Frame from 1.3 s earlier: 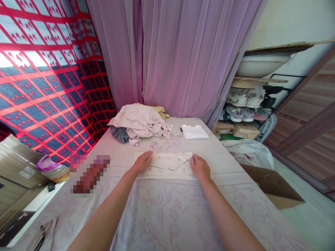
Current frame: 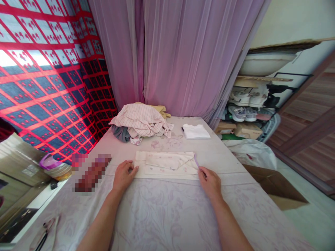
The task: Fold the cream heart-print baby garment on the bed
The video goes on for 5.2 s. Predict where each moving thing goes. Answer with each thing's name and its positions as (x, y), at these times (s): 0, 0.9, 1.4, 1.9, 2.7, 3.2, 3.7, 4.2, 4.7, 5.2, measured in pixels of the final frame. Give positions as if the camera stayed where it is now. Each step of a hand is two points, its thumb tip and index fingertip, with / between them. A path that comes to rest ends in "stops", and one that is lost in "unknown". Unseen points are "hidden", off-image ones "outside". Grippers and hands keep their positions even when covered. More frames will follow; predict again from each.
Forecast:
left hand: (137, 167)/(134, 171) (137, 169)/(134, 175) (135, 171)/(132, 177) (136, 171)/(134, 176) (136, 174)/(137, 166) (150, 181)/(153, 173) (148, 176)/(151, 175) (145, 177)/(148, 179) (146, 179)/(148, 180) (164, 184)/(163, 170)
right hand: (200, 171)/(198, 168) (199, 171)/(199, 167) (201, 172)/(200, 170) (201, 172)/(199, 174) (196, 174)/(193, 172) (183, 180)/(179, 177) (184, 177)/(181, 177) (185, 178)/(182, 179) (185, 178)/(182, 179) (176, 181)/(173, 172)

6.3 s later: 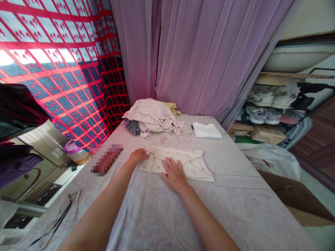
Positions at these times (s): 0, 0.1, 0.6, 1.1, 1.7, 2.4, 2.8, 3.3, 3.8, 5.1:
cream heart-print baby garment: (177, 160) (177, 160) (182, 160) (183, 162) (187, 162) (187, 163) (188, 163) (181, 160) stops
left hand: (148, 157)/(146, 157) (149, 155)/(147, 155) (170, 152)/(167, 144) (168, 153)/(169, 147) (172, 158)/(172, 152) (162, 152)/(170, 150) (165, 152)/(171, 151) (162, 146)/(164, 143) (181, 149)/(178, 143) (169, 164)/(171, 159)
right hand: (161, 173)/(162, 161) (160, 170)/(161, 160) (181, 147)/(174, 146) (179, 159)/(180, 148) (175, 160)/(175, 153) (164, 172)/(169, 158) (165, 170)/(170, 158) (170, 161)/(170, 154) (197, 166)/(194, 163) (195, 170)/(192, 162)

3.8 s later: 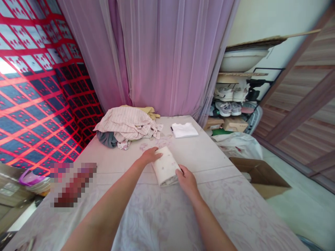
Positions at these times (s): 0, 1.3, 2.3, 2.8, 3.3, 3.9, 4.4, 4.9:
left hand: (162, 154)/(159, 148) (150, 174)/(151, 168) (148, 163)/(146, 163) (149, 168)/(146, 164) (151, 169)/(152, 160) (154, 186)/(160, 171) (150, 182)/(152, 181) (150, 152)/(148, 152)
right hand: (178, 169)/(175, 166) (176, 174)/(173, 166) (178, 158)/(177, 160) (176, 166)/(177, 162) (176, 166)/(176, 159) (175, 181)/(167, 171) (180, 179)/(175, 180) (172, 150)/(172, 145)

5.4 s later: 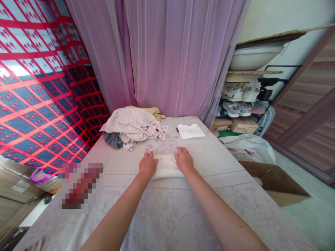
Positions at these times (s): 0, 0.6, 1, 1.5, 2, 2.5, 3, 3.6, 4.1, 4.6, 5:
cream heart-print baby garment: (166, 166) (169, 165) (167, 164) (171, 166) (171, 166) (172, 167) (170, 167) (171, 168) (171, 153) (169, 166) (169, 165)
left hand: (157, 158)/(154, 151) (165, 167)/(162, 157) (154, 177)/(161, 170) (154, 155)/(154, 154) (157, 169)/(154, 162) (157, 170)/(157, 164) (168, 165)/(168, 157) (148, 167)/(149, 160) (145, 168)/(145, 162) (155, 167)/(152, 161) (158, 167)/(154, 161)
right hand: (176, 152)/(176, 147) (174, 165)/(172, 157) (185, 175)/(175, 167) (185, 153)/(183, 148) (183, 163)/(186, 157) (187, 162)/(186, 158) (173, 164)/(172, 156) (168, 161)/(166, 157) (174, 147)/(174, 148) (189, 160)/(189, 159) (180, 157)/(177, 154)

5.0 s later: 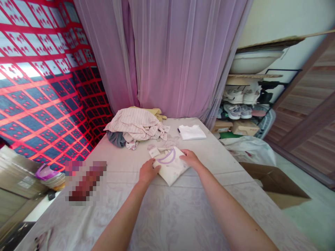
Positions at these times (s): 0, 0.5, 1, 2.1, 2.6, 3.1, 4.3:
cream heart-print baby garment: (170, 165) (181, 177) (180, 180) (167, 171) (163, 175) stops
left hand: (159, 166)/(156, 161) (161, 165)/(161, 164) (157, 156)/(155, 160) (155, 166)/(155, 166) (151, 177)/(148, 170) (146, 174)/(146, 171) (149, 174)/(150, 177)
right hand: (181, 157)/(178, 154) (205, 163)/(201, 162) (175, 154)/(176, 153) (175, 163)/(176, 159) (179, 182)/(176, 169) (180, 170)/(179, 172) (178, 172)/(177, 176)

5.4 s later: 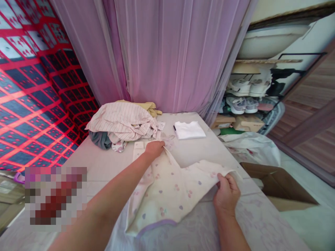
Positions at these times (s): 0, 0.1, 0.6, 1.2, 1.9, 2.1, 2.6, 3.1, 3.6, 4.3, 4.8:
cream heart-print baby garment: (163, 187) (163, 187) (153, 186) (150, 188) (151, 186) (151, 186) (152, 186) (151, 184) (151, 186) (150, 188) (149, 190)
left hand: (162, 147)/(164, 147) (163, 147)/(166, 146) (155, 151)/(159, 147) (156, 174)/(155, 173) (144, 171)/(139, 174) (148, 159)/(146, 161) (157, 146)/(155, 147) (157, 152)/(158, 144) (145, 177)/(145, 165) (125, 174)/(130, 171) (117, 177)/(121, 171)
right hand: (218, 174)/(218, 179) (217, 176)/(217, 181) (177, 184)/(173, 183) (151, 186)/(149, 187) (179, 209)/(172, 206) (177, 210)/(172, 208) (178, 212)/(169, 208) (175, 211)/(172, 210) (179, 210)/(177, 213) (176, 204)/(170, 204) (176, 210)/(171, 208)

